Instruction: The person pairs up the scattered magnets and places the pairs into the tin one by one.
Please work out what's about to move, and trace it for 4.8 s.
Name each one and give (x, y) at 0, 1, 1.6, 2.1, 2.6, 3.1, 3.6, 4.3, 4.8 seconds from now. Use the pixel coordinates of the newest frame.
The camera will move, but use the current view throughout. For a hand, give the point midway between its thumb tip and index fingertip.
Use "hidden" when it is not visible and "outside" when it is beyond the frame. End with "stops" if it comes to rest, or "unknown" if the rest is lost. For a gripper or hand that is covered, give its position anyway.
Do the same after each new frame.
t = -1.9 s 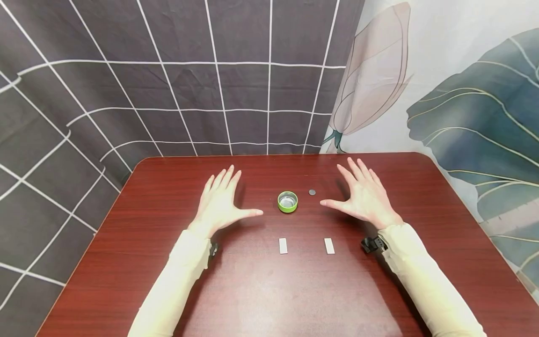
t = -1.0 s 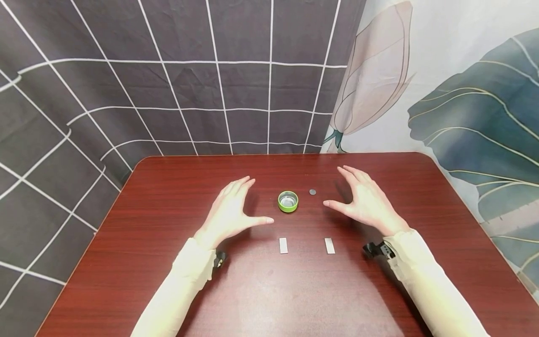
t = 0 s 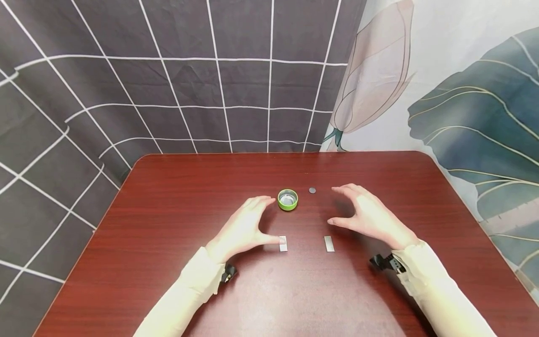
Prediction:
rectangular silver magnet: (283, 243) (283, 243) (284, 242) (290, 239) (295, 238) (300, 238) (306, 237) stops
rectangular silver magnet: (329, 243) (329, 243) (327, 244) (322, 242) (318, 240) (315, 239) (312, 238) stops
left hand: (282, 222) (288, 245) (288, 244) (295, 242) (300, 240) (305, 240) (307, 236) (293, 198) (293, 199)
right hand: (334, 207) (332, 245) (330, 247) (326, 244) (321, 242) (319, 241) (318, 240) (312, 237) (309, 239)

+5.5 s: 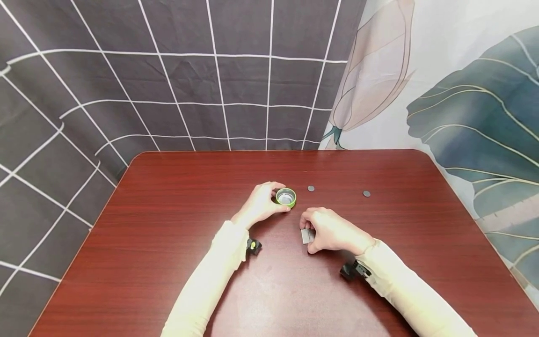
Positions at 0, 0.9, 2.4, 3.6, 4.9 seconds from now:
rectangular silver magnet: (305, 236) (307, 234) (308, 211) (298, 190) (285, 198)
rectangular silver magnet: (311, 236) (313, 233) (313, 212) (299, 192) (286, 199)
right hand: (312, 240) (312, 237) (313, 214) (302, 193) (290, 198)

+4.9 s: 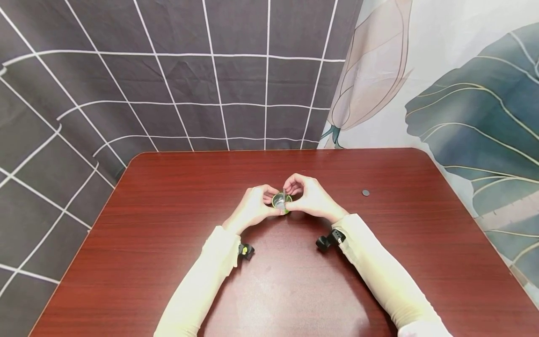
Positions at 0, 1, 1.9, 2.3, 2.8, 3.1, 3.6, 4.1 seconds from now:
left hand: (285, 204) (285, 203) (285, 204) (286, 203) (285, 196) (286, 191) (294, 186) (305, 181)
right hand: (288, 198) (287, 199) (283, 200) (287, 194) (294, 187) (299, 184) (315, 183) (332, 180)

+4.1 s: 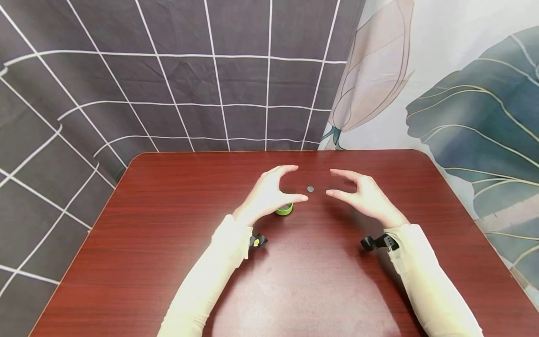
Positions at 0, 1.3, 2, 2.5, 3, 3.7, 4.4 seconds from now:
round dark gray magnet: (311, 189) (311, 189) (311, 189) (315, 192) (323, 202) (328, 205) (335, 203)
round dark gray magnet: (366, 195) (366, 195) (366, 195) (367, 194) (360, 197) (350, 202) (341, 203)
left hand: (306, 182) (321, 175) (325, 189) (322, 196) (329, 203) (333, 206) (339, 205)
right hand: (333, 181) (368, 178) (370, 184) (370, 190) (365, 198) (355, 203) (344, 205)

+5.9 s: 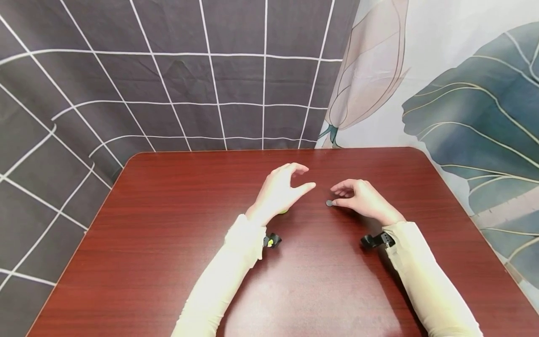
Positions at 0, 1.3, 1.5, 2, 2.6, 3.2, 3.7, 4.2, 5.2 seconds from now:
round dark gray magnet: (329, 203) (329, 203) (326, 202) (323, 203) (323, 203) (323, 202) (324, 200) (322, 197) (318, 193)
left hand: (315, 177) (283, 195) (284, 198) (285, 203) stops
right hand: (337, 197) (334, 199) (331, 203) (330, 204) (329, 205) (330, 205) (329, 202) (327, 199) (324, 195)

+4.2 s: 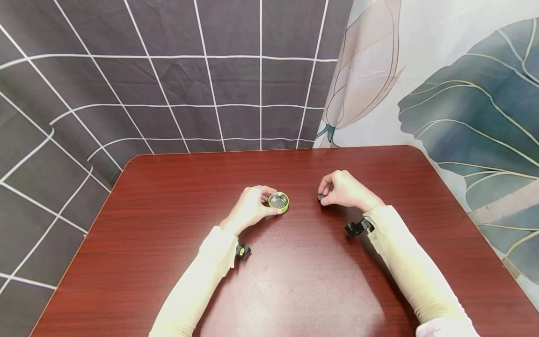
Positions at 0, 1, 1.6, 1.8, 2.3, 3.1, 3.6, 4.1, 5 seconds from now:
round dark gray magnet: (320, 197) (316, 193) (310, 191) (307, 192) (303, 190) (296, 188) (291, 191) (286, 191) (277, 192)
right hand: (325, 198) (321, 194) (315, 193) (313, 193) (309, 192) (301, 190) (296, 192) (291, 192) (282, 194)

